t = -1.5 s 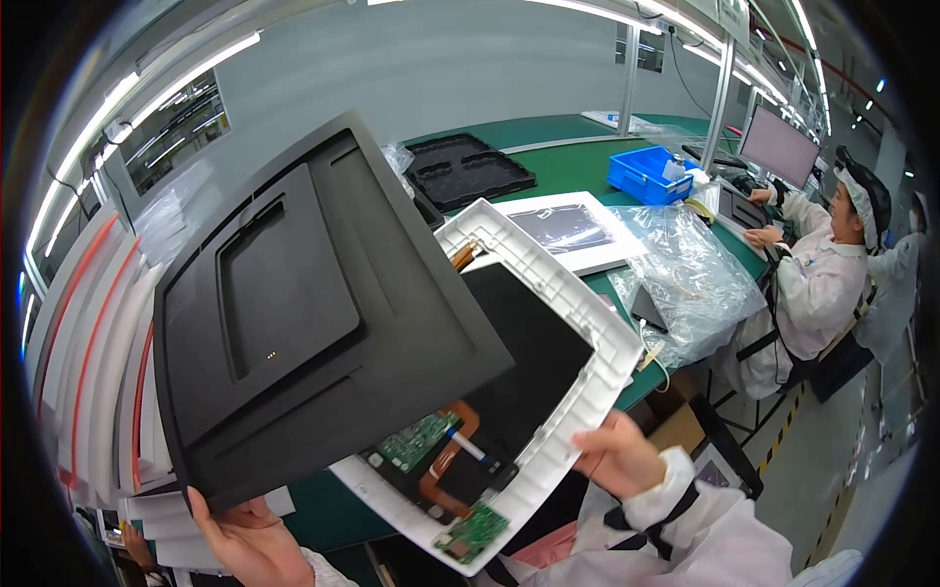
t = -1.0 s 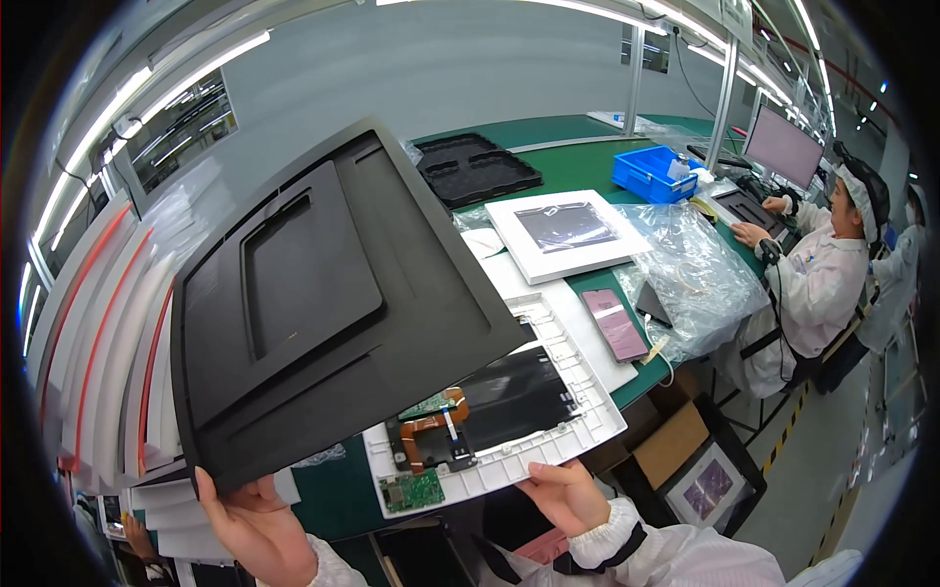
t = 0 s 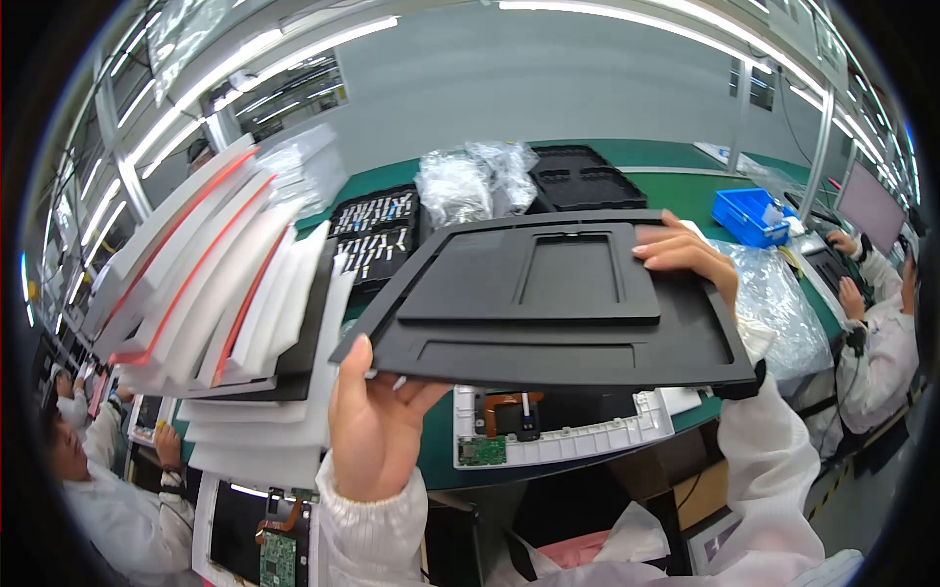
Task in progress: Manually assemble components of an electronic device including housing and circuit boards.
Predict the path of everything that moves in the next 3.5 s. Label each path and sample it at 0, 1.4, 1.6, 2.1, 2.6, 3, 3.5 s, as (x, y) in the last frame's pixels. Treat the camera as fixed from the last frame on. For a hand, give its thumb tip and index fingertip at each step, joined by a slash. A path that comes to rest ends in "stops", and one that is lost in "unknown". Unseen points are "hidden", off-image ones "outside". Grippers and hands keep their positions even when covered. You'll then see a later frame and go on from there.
black plastic back cover: (546, 301) (563, 353) (565, 357) (563, 365) (570, 363) (566, 357) (551, 354)
left hand: (354, 341)/(392, 320) (456, 413)/(474, 415) (458, 415)/(476, 417) (445, 418)/(459, 418) (441, 414)/(455, 414) (453, 410)/(464, 409) (462, 439)/(466, 431)
right hand: (655, 293)/(655, 259) (640, 341)/(638, 328) (642, 345)/(636, 330) (659, 358)/(641, 335) (602, 469)/(590, 466) (472, 411)/(455, 431) (455, 411)/(456, 421)

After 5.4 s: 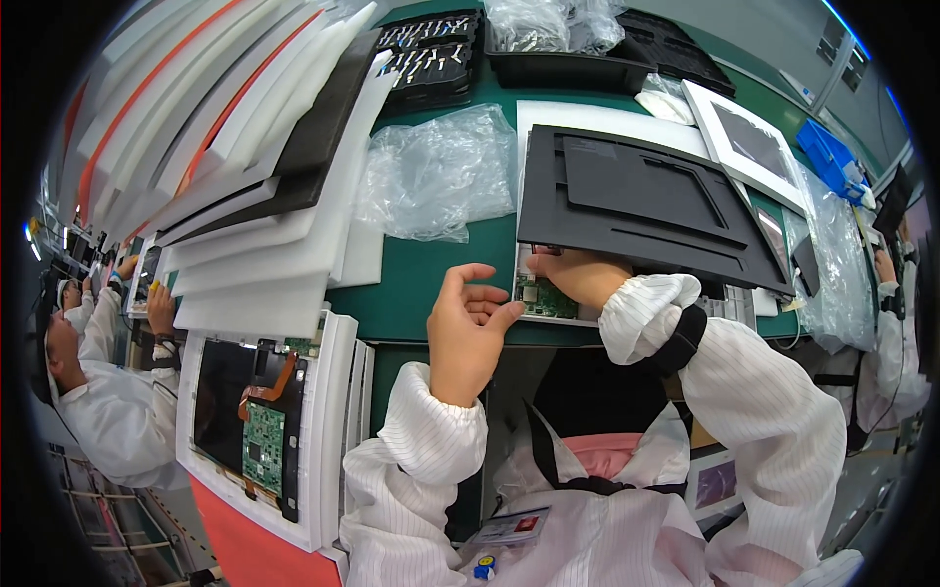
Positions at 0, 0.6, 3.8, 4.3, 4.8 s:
left hand: (519, 304)/(491, 275) (519, 309)/(491, 277) (493, 309)/(469, 277) (509, 309)/(485, 282) (518, 313)/(494, 281)

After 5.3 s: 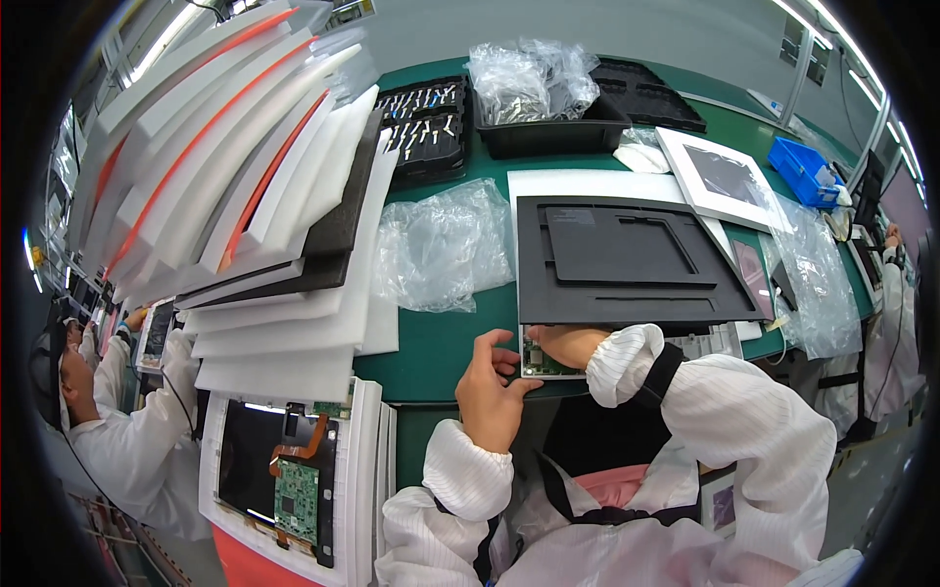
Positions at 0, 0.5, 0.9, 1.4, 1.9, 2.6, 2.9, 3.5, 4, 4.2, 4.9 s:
black plastic back cover: (629, 258) (630, 259) (620, 257) (611, 265) (636, 260) (613, 266) (623, 292) (623, 284) (625, 288) (621, 287) (628, 283)
white housing with screen and circuit boards: (558, 367) (558, 367) (552, 369) (655, 343) (584, 356) (595, 361) hidden hidden hidden hidden hidden
left hand: (538, 381)/(507, 340) (544, 382)/(508, 340) (538, 385)/(500, 340) (526, 384)/(493, 342) (531, 373)/(500, 338) (539, 375)/(493, 333) (537, 382)/(500, 327) (511, 356)/(498, 324) (506, 327)/(495, 292) (502, 331)/(491, 290) (516, 328)/(505, 280)
right hand: (527, 328)/(538, 331) (527, 326)/(536, 331) (519, 332)/(525, 334) (503, 357)/(499, 349) (639, 364)/(637, 342) (658, 352)/(656, 341) (655, 379)/(652, 369) (648, 366)/(646, 353) (666, 295)/(671, 254) (666, 296)/(666, 257) (698, 281)/(681, 243)

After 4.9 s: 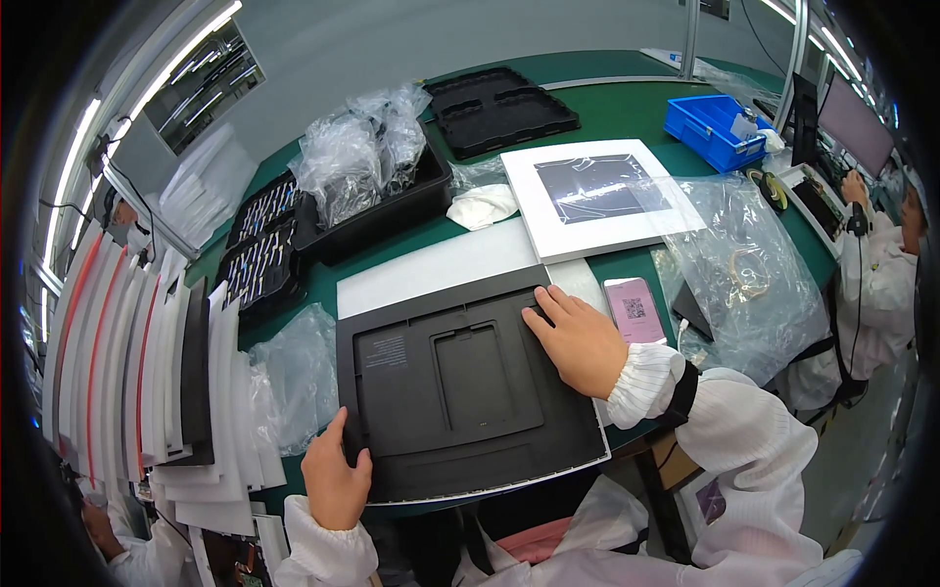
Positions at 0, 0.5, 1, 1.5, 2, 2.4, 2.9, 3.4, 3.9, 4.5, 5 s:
black plastic back cover: (464, 384) (465, 394) (465, 395) (466, 395) (467, 396) (464, 397) (463, 394) (464, 391) (464, 395) (440, 400) (457, 398)
left hand: (363, 455)/(340, 414) (366, 472)/(336, 427) (364, 469)/(339, 420) (370, 472)/(352, 427) (370, 475)/(353, 439) (366, 477)/(352, 440) (369, 469)/(357, 437) (418, 440)/(382, 391) (404, 437)/(379, 389) (387, 415)/(365, 391) (390, 422)/(359, 391)
right hand: (566, 345)/(531, 310) (566, 347)/(517, 308) (569, 351)/(521, 309) (572, 353)/(523, 314) (575, 355)/(520, 314) (575, 345)/(521, 310) (570, 337)/(519, 307) (501, 358)/(487, 299) (510, 356)/(491, 299) (446, 410)/(400, 347) (437, 407)/(402, 339)

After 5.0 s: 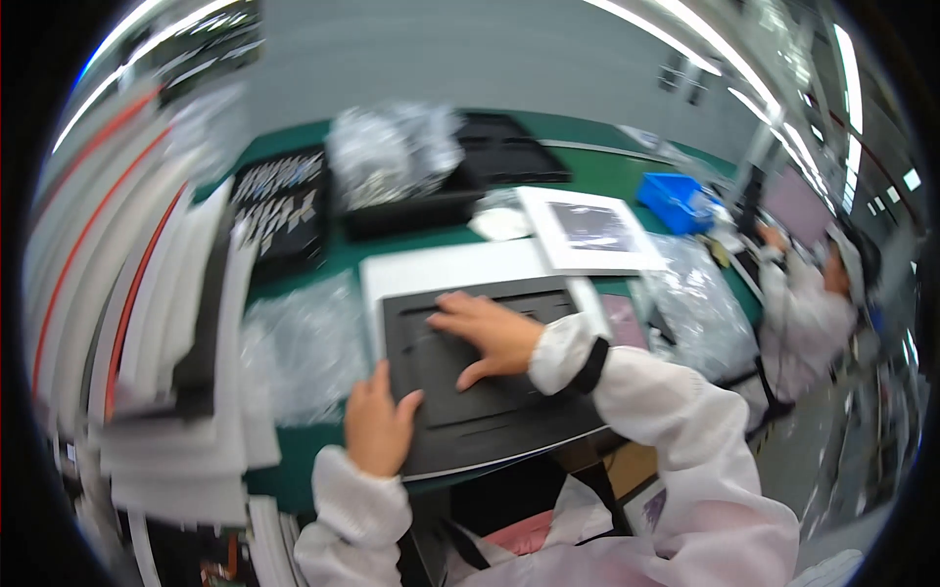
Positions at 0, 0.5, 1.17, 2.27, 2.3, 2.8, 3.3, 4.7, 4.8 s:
black plastic back cover: (488, 376) (468, 390) (445, 397) (443, 406) (443, 404) (447, 402) (446, 406) (461, 402) (462, 400)
clear plastic bag: (702, 301) (702, 301) (680, 284) (678, 297) (676, 297) (666, 299) (702, 294) (679, 321) (682, 320)
left hand: (414, 398)/(381, 364) (371, 414)/(351, 402) (361, 421)/(342, 421) (350, 424)/(331, 414) (350, 424)/(331, 414) (356, 421)/(335, 410) (350, 425)/(335, 415) (366, 421)/(350, 409) (371, 420)/(356, 407)
right hand: (464, 385)/(436, 317) (692, 299)/(695, 281) (671, 255)/(663, 246) (648, 252)/(640, 239) (647, 252)/(638, 236) (645, 248)/(637, 233) (689, 231)/(685, 237) (663, 248)/(690, 245) (664, 242)/(692, 240)

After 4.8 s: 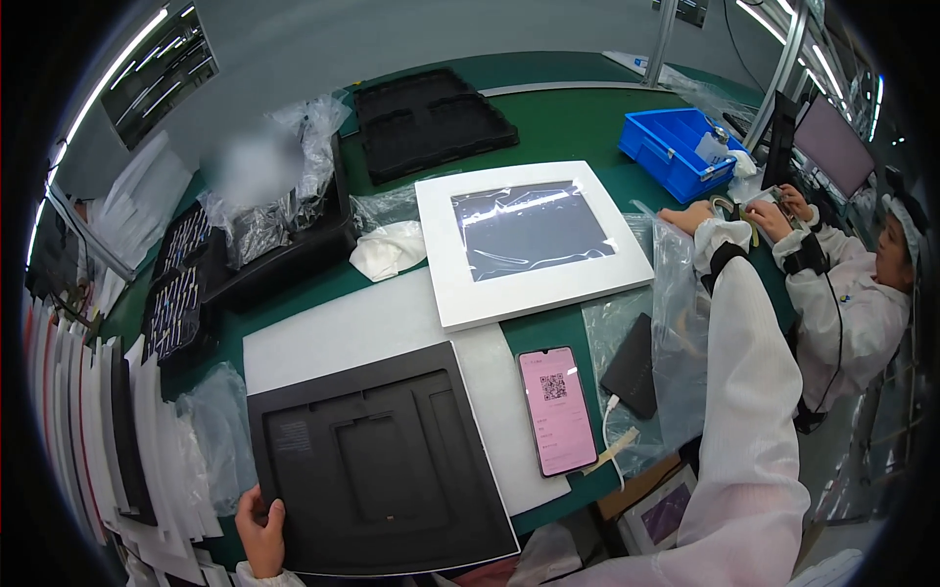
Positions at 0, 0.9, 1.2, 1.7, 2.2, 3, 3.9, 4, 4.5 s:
flat black battery pack: hidden (671, 148) (439, 310) (295, 435) (347, 426) (378, 450) (373, 473) stops
left hand: (276, 502)/(268, 486) (281, 493)/(267, 477) (274, 493)/(249, 464) (285, 478)/(276, 454) (288, 450)/(255, 403) (351, 450)/(331, 403) (361, 462)/(361, 425) (366, 453)/(368, 419) (359, 451)/(354, 419)
right hand: (658, 208)/(700, 198) (728, 122)/(722, 115) (484, 233)/(477, 216) (304, 367)/(326, 335) (371, 443)/(368, 397) (402, 458)/(377, 398) (389, 481)/(378, 426) (392, 470)/(383, 418) (392, 480)/(383, 431)

